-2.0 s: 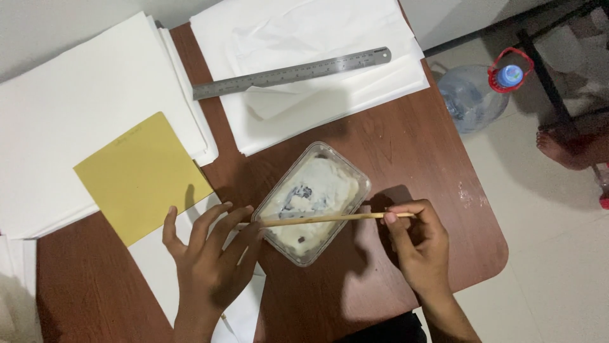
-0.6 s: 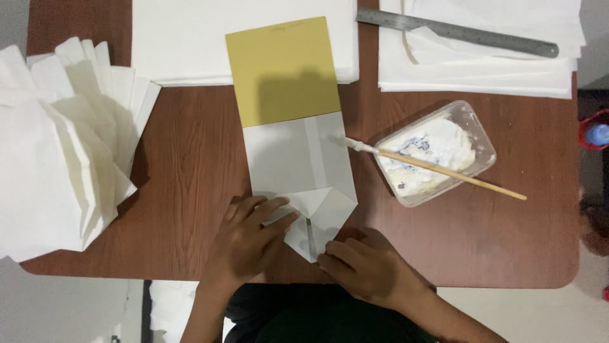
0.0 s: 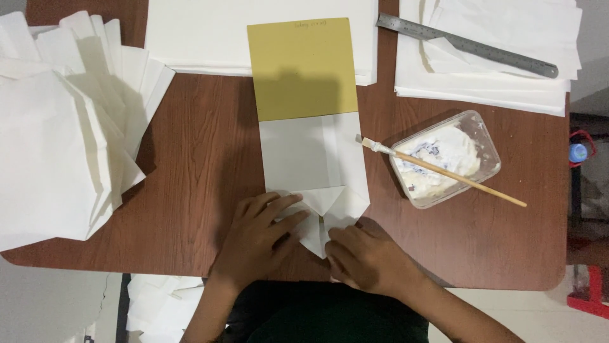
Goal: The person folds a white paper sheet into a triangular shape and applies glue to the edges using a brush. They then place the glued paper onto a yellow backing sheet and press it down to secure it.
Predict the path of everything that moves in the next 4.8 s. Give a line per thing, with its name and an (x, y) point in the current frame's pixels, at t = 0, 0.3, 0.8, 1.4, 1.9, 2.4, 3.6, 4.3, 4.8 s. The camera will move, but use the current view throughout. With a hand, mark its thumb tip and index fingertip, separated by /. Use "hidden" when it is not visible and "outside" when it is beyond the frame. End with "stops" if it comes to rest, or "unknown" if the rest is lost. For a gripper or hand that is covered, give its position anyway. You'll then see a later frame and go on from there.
left hand: (299, 234)/(305, 216) (299, 245)/(301, 224) (290, 239)/(294, 240) (301, 251)/(304, 238) (302, 251)/(309, 244) (301, 238)/(299, 236) (304, 247)/(320, 227) (307, 240)/(317, 221) (313, 235)/(315, 210)
right hand: (328, 259)/(337, 256) (332, 231)/(330, 223) (345, 244)/(349, 230) (344, 245)/(347, 234) (344, 242)/(344, 239) (336, 231)/(340, 234) (333, 226)/(335, 226) (341, 238)/(346, 226) (328, 224)/(329, 195)

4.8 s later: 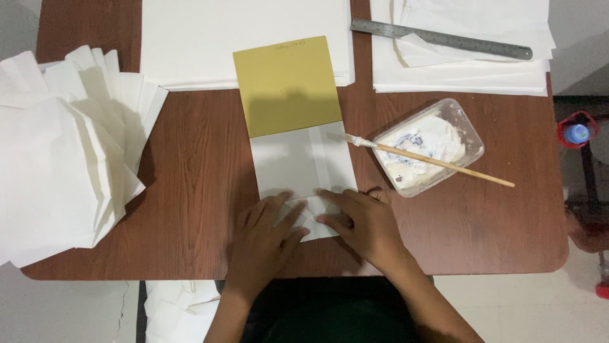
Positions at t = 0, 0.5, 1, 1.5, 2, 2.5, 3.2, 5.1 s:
yellow cardboard template: (289, 98) (286, 104) (286, 106) (283, 133) (207, 206) (181, 212) (252, 170) hidden
folded white paper bag: (304, 182) (305, 189) (304, 187) (298, 211) (311, 266) (302, 261) (334, 235) (24, 176)
left hand: (304, 230)/(304, 205) (312, 245)/(314, 236) (316, 247)/(314, 238) (295, 294)/(291, 289) (173, 299)/(184, 240) (176, 275)/(177, 249) (229, 222)/(214, 210) (161, 147)/(167, 174)
right hand: (319, 218)/(318, 191) (337, 238)/(337, 236) (344, 264)/(338, 248) (316, 265)/(311, 254) (371, 330)/(377, 265) (378, 314)/(374, 265) (402, 264)/(405, 264) unknown

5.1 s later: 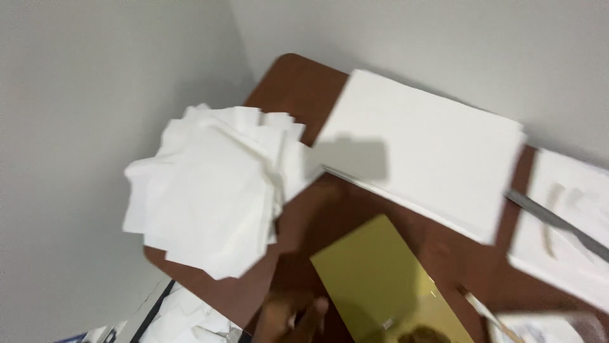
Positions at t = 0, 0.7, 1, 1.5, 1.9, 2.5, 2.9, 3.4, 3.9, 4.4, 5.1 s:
yellow cardboard template: hidden outside outside (443, 302) outside outside outside outside outside outside outside
white paper sheet: (419, 152) (419, 152) (422, 145) (458, 129) (452, 172) outside (333, 335) outside outside outside outside
left hand: (306, 224)/(297, 247) (414, 209)/(419, 189) (410, 190)/(415, 189) (394, 133)/(392, 135) (432, 160)/(435, 154) outside outside outside outside outside outside/(344, 321)

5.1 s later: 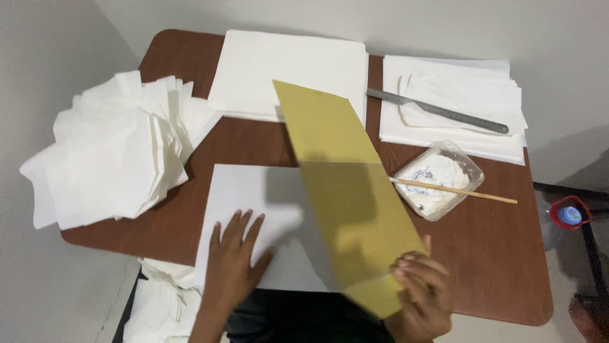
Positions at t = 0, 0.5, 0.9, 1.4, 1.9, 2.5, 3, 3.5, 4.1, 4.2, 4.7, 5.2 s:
wooden glue brush: (447, 190) (447, 190) (443, 189) (465, 203) stops
clear plastic glue tub: (438, 180) (438, 180) (437, 179) (453, 195) stops
yellow cardboard template: (350, 195) (307, 172) (319, 167) (319, 167) (317, 197) (314, 215) (336, 215) (358, 200) (328, 171) (331, 177) (342, 175) (340, 173)
white paper sheet: (276, 227) (378, 202) (378, 202) (378, 202) (384, 217) (384, 233) (384, 233) (292, 235) (284, 239) stops
left hand: (273, 250)/(262, 216) (268, 231)/(263, 204) (280, 236)/(274, 212) (293, 249)/(288, 220) (300, 251)/(269, 212) (273, 248)/(270, 213) (292, 249)/(271, 214) (291, 238)/(277, 198) (283, 223)/(280, 188) (282, 219)/(280, 187) (284, 224)/(271, 185) (284, 225)/(268, 181)
right hand: (398, 280)/(398, 269) (352, 269)/(349, 256) (430, 225)/(434, 216) (489, 244)/(487, 236) (327, 294)/(333, 254) (327, 306)/(331, 284) (389, 294)/(397, 277) (412, 263)/(399, 246) (355, 237)/(341, 225) (356, 256)/(342, 229) (343, 260)/(350, 230) (348, 258)/(345, 234)

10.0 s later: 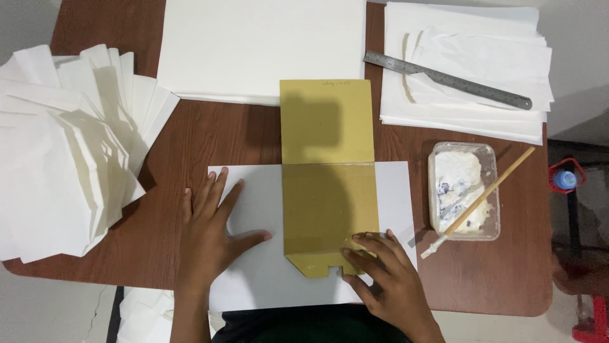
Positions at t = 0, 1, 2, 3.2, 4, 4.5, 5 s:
white paper sheet: (271, 250) (266, 235) (329, 224) (341, 232) (352, 236) stops
left hand: (268, 236)/(242, 183) (222, 302)/(224, 308) (356, 298)/(351, 300) (331, 280)/(341, 224) (308, 210)/(336, 204) (308, 213)/(333, 199) (320, 209)/(341, 186)
right hand: (344, 275)/(346, 253) (352, 274)/(344, 253) (362, 277)/(347, 246) (363, 275)/(362, 234) (302, 286)/(290, 254) (322, 336)/(303, 317) (401, 291)/(423, 271)

